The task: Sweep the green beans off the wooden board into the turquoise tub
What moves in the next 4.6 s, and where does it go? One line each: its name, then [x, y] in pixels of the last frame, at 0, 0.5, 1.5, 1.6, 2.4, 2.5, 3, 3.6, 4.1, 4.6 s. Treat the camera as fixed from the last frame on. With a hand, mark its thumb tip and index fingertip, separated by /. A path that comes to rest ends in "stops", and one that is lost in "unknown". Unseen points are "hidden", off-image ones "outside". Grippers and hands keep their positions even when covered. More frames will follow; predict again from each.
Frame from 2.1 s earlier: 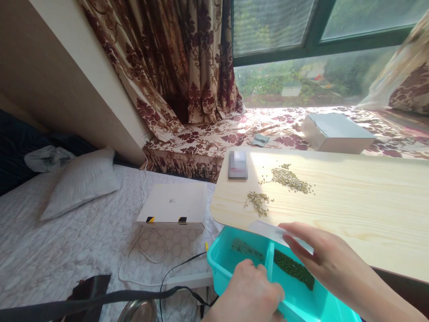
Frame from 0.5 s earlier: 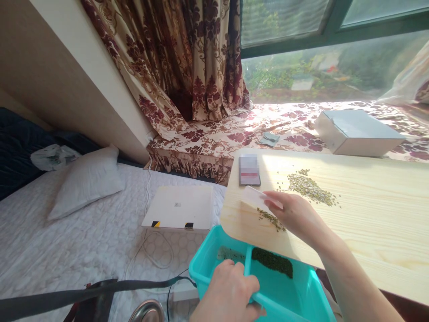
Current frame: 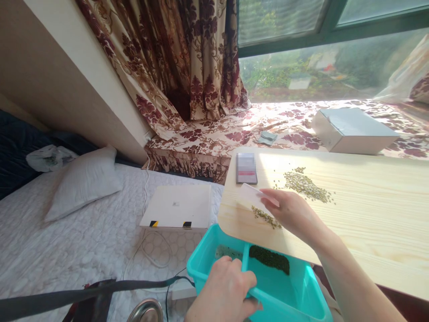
turquoise two-compartment tub: [256, 276] [257, 278] [257, 285] [256, 286] [253, 286] [253, 286] [252, 285] [247, 285] stops
white scraper card: [255, 197] [265, 210] [275, 224] [275, 224] [274, 232] [274, 230] [266, 224] [271, 233] [264, 223] [261, 228]
small pile of green beans: [265, 217] [266, 220] [269, 210] stops
left hand: [259, 312]/[246, 293] [260, 310]/[247, 292] [261, 317]/[248, 300] [260, 318]/[248, 301] [257, 318]/[245, 301] [257, 318]/[245, 301] [254, 318]/[243, 302] [247, 320]/[238, 305] [247, 317]/[239, 303] [247, 314]/[238, 301]
right hand: [266, 197]/[256, 194] [277, 208]/[267, 205] [291, 224]/[280, 219] [291, 224]/[279, 221] [292, 229]/[278, 226] [290, 229]/[277, 224] [279, 223]/[268, 218] [288, 233]/[275, 230] [277, 223]/[265, 219] [275, 223]/[262, 220]

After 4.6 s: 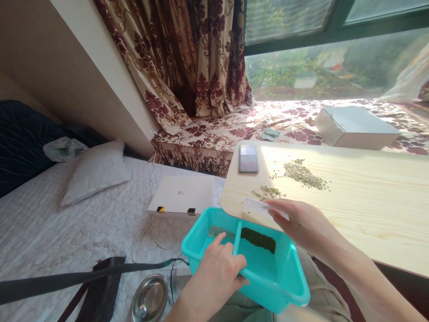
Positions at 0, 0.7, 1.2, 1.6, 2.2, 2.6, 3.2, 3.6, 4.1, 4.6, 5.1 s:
turquoise two-compartment tub: [245, 258] [230, 254] [270, 272] [272, 273] [243, 258] [244, 258] [246, 259] [246, 259] [242, 257] [237, 255] [244, 257]
white scraper card: [260, 210] [255, 216] [289, 209] [286, 212] [291, 220] [288, 219] [294, 222] [289, 223] [278, 216] [265, 219] [280, 201]
small pile of green beans: [268, 193] [268, 195] [265, 197] [266, 198] [266, 197] [266, 197] [266, 197] [266, 197] [267, 193] [266, 197] [261, 199]
left hand: [245, 284]/[237, 272] [229, 279]/[224, 272] [267, 302]/[257, 286] [268, 304]/[259, 286] [239, 285]/[233, 275] [241, 285]/[235, 275] [242, 285]/[236, 273] [241, 283]/[235, 273] [239, 280]/[233, 271] [234, 280]/[228, 271] [240, 282]/[234, 271]
right hand: [273, 206]/[262, 204] [269, 214]/[259, 219] [303, 211]/[294, 210] [304, 213]/[292, 208] [308, 219]/[296, 215] [302, 217]/[291, 214] [310, 220]/[300, 218] [306, 221]/[295, 221] [291, 215]/[282, 214] [279, 216]/[270, 218] [293, 203]/[285, 200]

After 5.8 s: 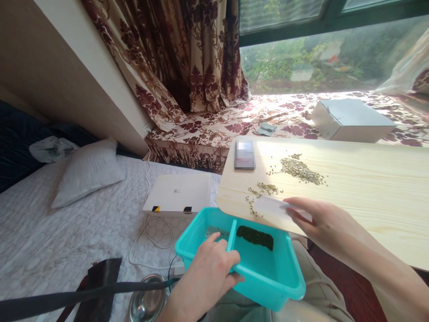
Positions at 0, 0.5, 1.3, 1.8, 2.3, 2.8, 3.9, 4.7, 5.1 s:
turquoise two-compartment tub: [241, 256] [241, 256] [240, 256] [239, 255] [237, 254] [235, 254] [243, 256] [268, 272] [247, 263]
white scraper card: [273, 208] [275, 213] [272, 212] [268, 212] [272, 216] [269, 215] [277, 209] [281, 213] [282, 216]
left hand: [239, 280]/[231, 272] [239, 280]/[231, 271] [237, 280]/[230, 273] [236, 279]/[230, 272] [235, 278]/[227, 271] [232, 277]/[226, 272] [242, 282]/[234, 273] [268, 302]/[257, 287] [245, 293]/[236, 283]
right hand: [288, 207]/[280, 205] [291, 208]/[283, 207] [283, 208]/[274, 206] [282, 207]/[272, 207] [287, 210]/[276, 211] [285, 211]/[274, 211] [292, 207]/[281, 204] [296, 211]/[285, 207] [298, 213]/[286, 210]

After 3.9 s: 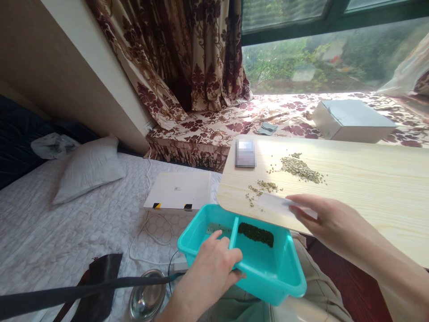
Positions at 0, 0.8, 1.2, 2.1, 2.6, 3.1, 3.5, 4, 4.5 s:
turquoise two-compartment tub: [242, 252] [267, 268] [246, 259] [279, 269] [266, 264] [237, 254] [231, 252] stops
white scraper card: [277, 207] [280, 210] [281, 213] [276, 212] [280, 205] [273, 205] [271, 206] [275, 214] [272, 214]
left hand: [241, 277]/[233, 268] [266, 297]/[256, 282] [244, 288]/[235, 277] [279, 296]/[270, 284] [266, 296]/[256, 282] [232, 279]/[228, 274] [226, 277]/[221, 274] stops
right hand: [292, 204]/[281, 201] [295, 208]/[285, 205] [298, 210]/[285, 207] [291, 211]/[282, 214] [295, 206]/[287, 206] [289, 203]/[281, 202] [287, 204]/[276, 202] [291, 208]/[280, 208] [289, 208]/[278, 208]

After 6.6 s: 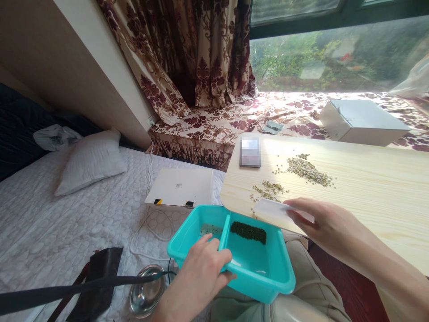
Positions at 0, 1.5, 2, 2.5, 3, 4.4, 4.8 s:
turquoise two-compartment tub: [231, 251] [231, 251] [233, 251] [277, 267] [280, 269] [232, 250] [232, 251]
white scraper card: [273, 212] [274, 216] [270, 221] [278, 208] [259, 215] [272, 202] [273, 205]
left hand: [227, 274]/[224, 270] [229, 274]/[224, 270] [230, 276]/[225, 270] [277, 298]/[265, 283] [280, 295]/[270, 281] [228, 276]/[222, 266] [229, 277]/[222, 269]
right hand: [291, 208]/[279, 206] [292, 211]/[281, 211] [290, 215]/[279, 216] [294, 206]/[285, 204] [275, 213]/[266, 216] [289, 201]/[280, 199] [289, 204]/[280, 203]

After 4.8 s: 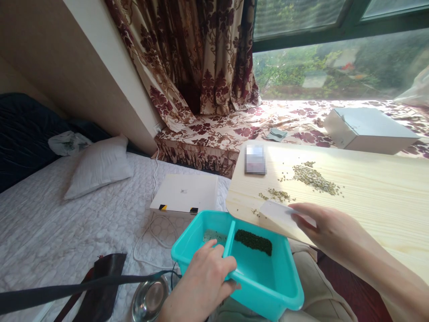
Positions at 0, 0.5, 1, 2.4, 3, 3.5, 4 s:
turquoise two-compartment tub: [238, 261] [238, 262] [238, 262] [238, 263] [238, 263] [237, 262] [227, 259]
white scraper card: [279, 214] [272, 212] [270, 214] [270, 216] [275, 217] [264, 213] [259, 223]
left hand: [235, 289]/[228, 280] [235, 289]/[227, 279] [235, 289]/[228, 280] [235, 288]/[230, 280] [235, 288]/[230, 281] [235, 287]/[229, 278] [226, 283]/[222, 275]
right hand: [296, 213]/[286, 212] [289, 209]/[280, 207] [287, 209]/[277, 208] [288, 213]/[277, 211] [292, 213]/[281, 212] [281, 208]/[271, 208] [275, 217]/[265, 218]

